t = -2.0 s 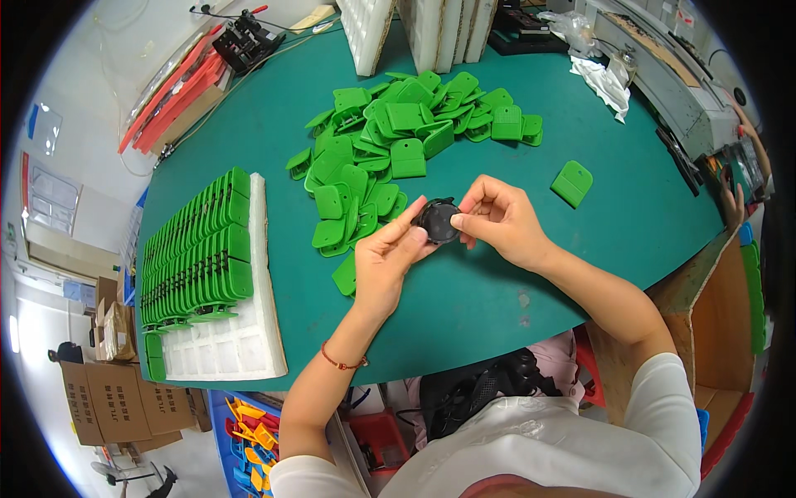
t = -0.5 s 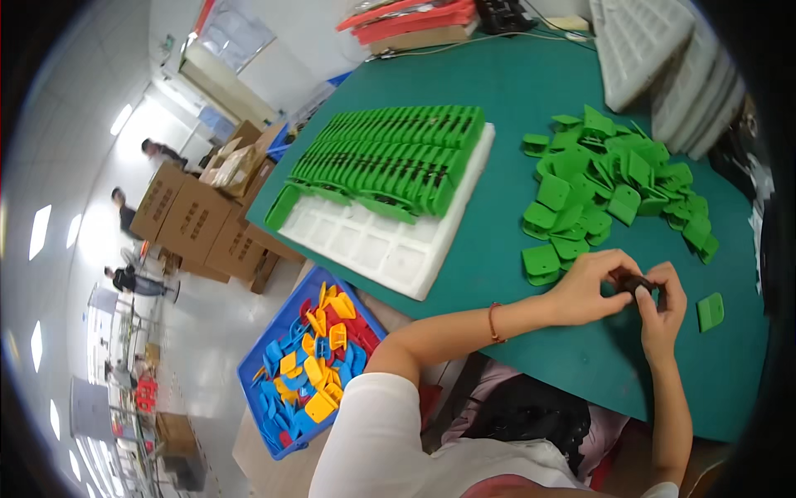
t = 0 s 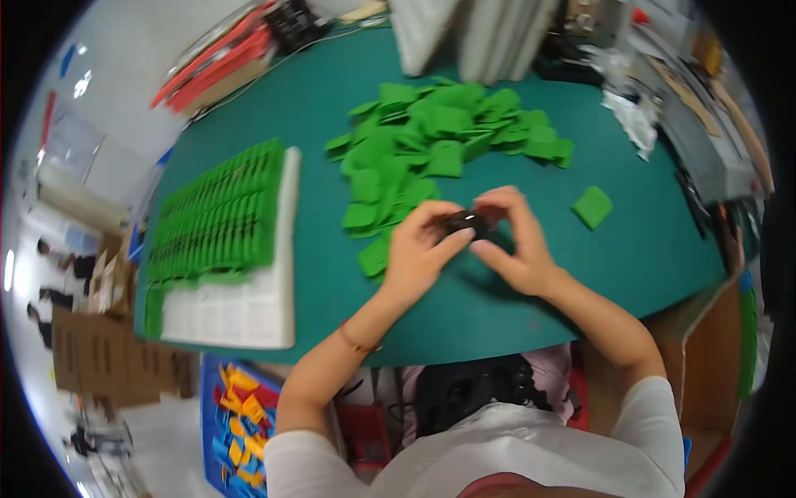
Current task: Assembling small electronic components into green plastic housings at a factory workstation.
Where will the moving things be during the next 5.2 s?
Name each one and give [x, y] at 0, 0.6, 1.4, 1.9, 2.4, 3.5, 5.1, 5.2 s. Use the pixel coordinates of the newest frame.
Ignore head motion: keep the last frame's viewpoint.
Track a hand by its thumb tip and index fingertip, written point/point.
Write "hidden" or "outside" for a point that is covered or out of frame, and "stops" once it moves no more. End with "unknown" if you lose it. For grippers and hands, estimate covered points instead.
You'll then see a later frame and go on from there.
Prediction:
round black smartwatch body: [465, 225] [480, 243] [472, 235] [474, 238] [473, 237] [476, 240] [456, 220] [459, 219]
green plastic clip: [592, 207] [592, 207] [592, 207] [592, 207] [592, 207] [592, 207] [537, 201] [527, 199]
left hand: [467, 236]/[460, 214] [471, 248]/[467, 238] [461, 235]/[459, 224] [460, 238]/[462, 226] [463, 238]/[459, 227] [462, 239]/[459, 233] [453, 228]/[450, 210] [453, 227]/[449, 210]
right hand: [478, 248]/[483, 205] [484, 242]/[484, 239] [483, 228]/[480, 227] [483, 232]/[484, 231] [482, 230]/[482, 228] [482, 233]/[485, 232] [547, 202]/[551, 182] [540, 201]/[542, 182]

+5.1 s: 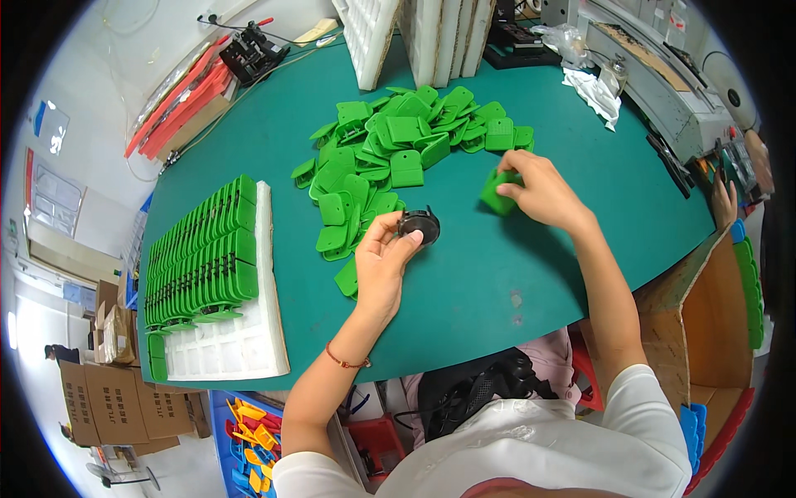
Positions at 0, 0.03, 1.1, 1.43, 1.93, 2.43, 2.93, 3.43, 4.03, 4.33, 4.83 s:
round black smartwatch body: [419, 227] [422, 225] [425, 234] [429, 236] [442, 251] hidden hidden hidden hidden hidden hidden
green plastic clip: [500, 192] [489, 192] [452, 257] [426, 268] [437, 281] [436, 275] [421, 264] [137, 336] [150, 359] [156, 358] [154, 351]
green plastic clip: [499, 134] [499, 134] [499, 134] [501, 142] [455, 208] [446, 229] [439, 211] [148, 303] [156, 337] [164, 340] [164, 335]
left hand: [417, 235]/[412, 218] [417, 234]/[411, 218] [423, 241]/[422, 221] [429, 238]/[435, 229] [452, 266]/[446, 234] [448, 258]/[441, 230] [438, 237]/[432, 216] [155, 318]/[141, 316] [161, 352]/[149, 354] [168, 359]/[156, 356] [171, 348]/[149, 345]
right hand: [511, 191]/[512, 171] [503, 191]/[503, 172] [509, 137]/[517, 114] [503, 145]/[513, 129] [466, 197]/[479, 184] [456, 217]/[474, 205] [470, 191]/[456, 177] [482, 165]/[464, 162] [480, 172]/[468, 169] stops

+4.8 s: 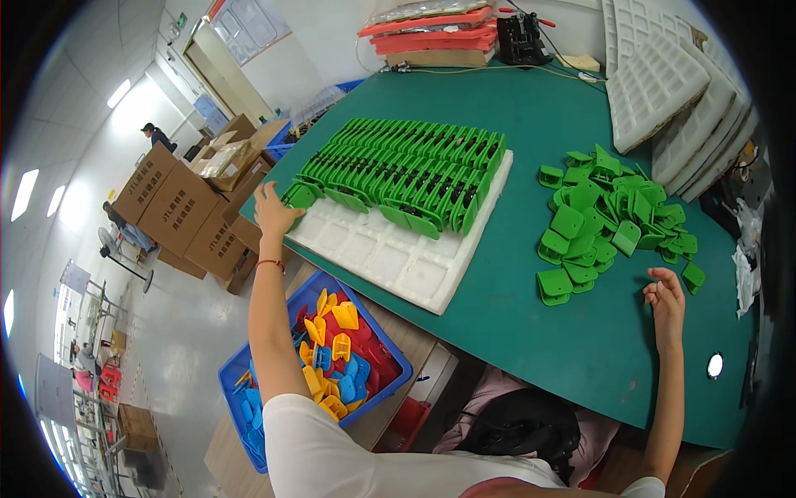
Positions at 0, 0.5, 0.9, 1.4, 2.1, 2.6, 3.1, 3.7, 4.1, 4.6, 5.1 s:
round silver-rimmed smartwatch body: [715, 365] [715, 365] [715, 365] [715, 365] [715, 365] [715, 365] [715, 332] [709, 280] [642, 261] [644, 287] [640, 291]
left hand: [302, 210]/[281, 190] [297, 215]/[274, 206] [296, 213]/[271, 203] [264, 188]/[247, 203] unknown

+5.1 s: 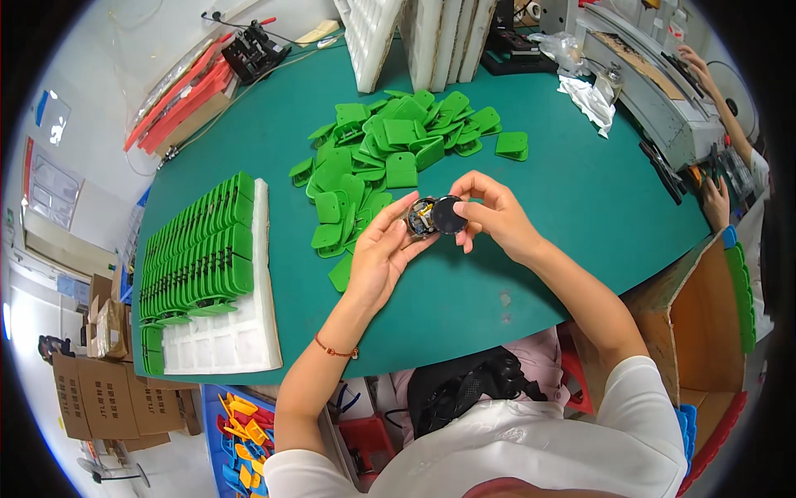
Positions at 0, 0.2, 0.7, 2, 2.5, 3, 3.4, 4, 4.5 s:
round silver-rimmed smartwatch body: [433, 217] [429, 218] [431, 224] [430, 229] [436, 233] [438, 239] [439, 237] [433, 239] [439, 244]
left hand: [404, 220]/[417, 197] [403, 220]/[417, 198] [409, 228]/[421, 205] [425, 239]/[422, 208] [427, 245]/[431, 213] [428, 250]/[432, 223] [431, 251]/[429, 222] [428, 246]/[425, 233] [431, 249]/[426, 244]
right hand: [458, 205]/[454, 200] [455, 211]/[455, 206] [449, 220]/[455, 217] [447, 228]/[459, 221] [447, 233]/[446, 223] [452, 241]/[453, 233] [443, 246]/[443, 223] [444, 237]/[442, 229] [448, 237]/[449, 233]

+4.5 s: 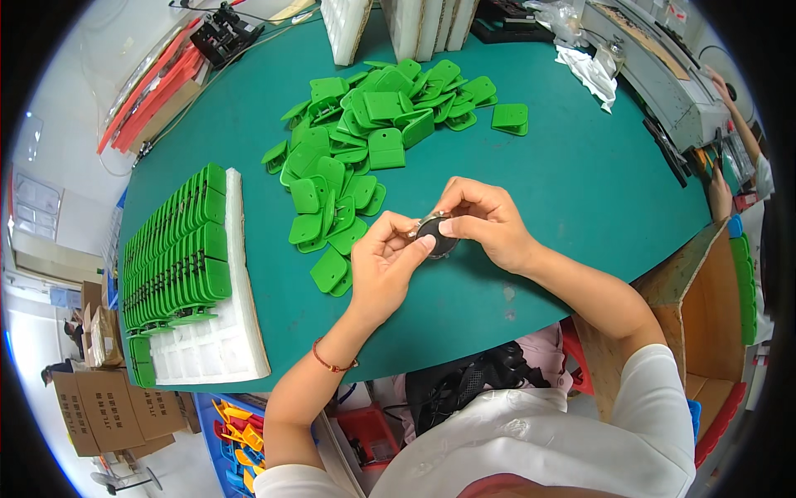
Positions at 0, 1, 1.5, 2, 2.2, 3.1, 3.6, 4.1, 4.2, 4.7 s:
round silver-rimmed smartwatch body: [435, 235] [427, 228] [422, 223] [414, 209] [405, 206] [411, 214] [424, 216] hidden hidden hidden
green plastic clip: [510, 118] [510, 118] [510, 118] [483, 145] [468, 149] [448, 207] [420, 251] [420, 253] [424, 253] [406, 232]
green plastic clip: [460, 118] [460, 118] [460, 118] [460, 118] [460, 118] [460, 118] [453, 145] [434, 198] [434, 201] [419, 173]
left hand: [425, 240]/[420, 234] [417, 230]/[419, 222] [416, 228]/[413, 214] [413, 223]/[404, 200] [406, 219]/[390, 201] [417, 224]/[408, 205] [426, 229]/[415, 205] [429, 233]/[415, 210] [430, 231]/[418, 209] [405, 209]/[390, 186]
right hand: [444, 226]/[445, 221] [438, 217]/[440, 213] [471, 150]/[472, 131] [494, 143]/[499, 122] [480, 156]/[478, 135] [463, 145]/[458, 134] [463, 147]/[471, 121] [445, 179]/[444, 165] [443, 183]/[444, 168] [468, 152]/[444, 140]

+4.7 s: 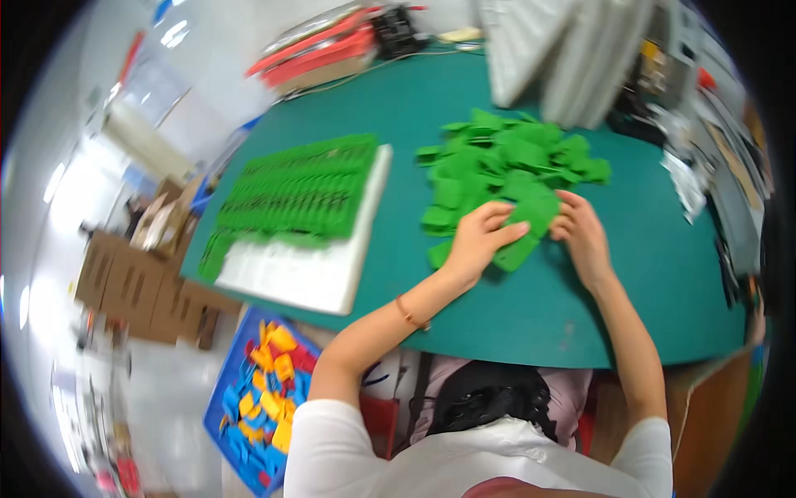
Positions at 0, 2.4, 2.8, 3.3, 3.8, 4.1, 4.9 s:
round black smartwatch body: hidden hidden hidden [658, 246] [658, 246] [658, 246] [579, 227]
pile of green plastic clips: [498, 168] [503, 162] [513, 161] [514, 178] [512, 181] stops
left hand: [518, 231]/[512, 212] [549, 134]/[527, 115] [561, 139]/[538, 126] [578, 191]/[570, 171] [589, 170]/[584, 163] [617, 204]/[615, 185] [624, 229]/[638, 208]
right hand: [573, 209]/[558, 195] [573, 201]/[584, 187] [566, 206]/[588, 181] [587, 199]/[602, 177] [587, 196]/[586, 192] [623, 194]/[632, 187] [645, 202]/[661, 196]

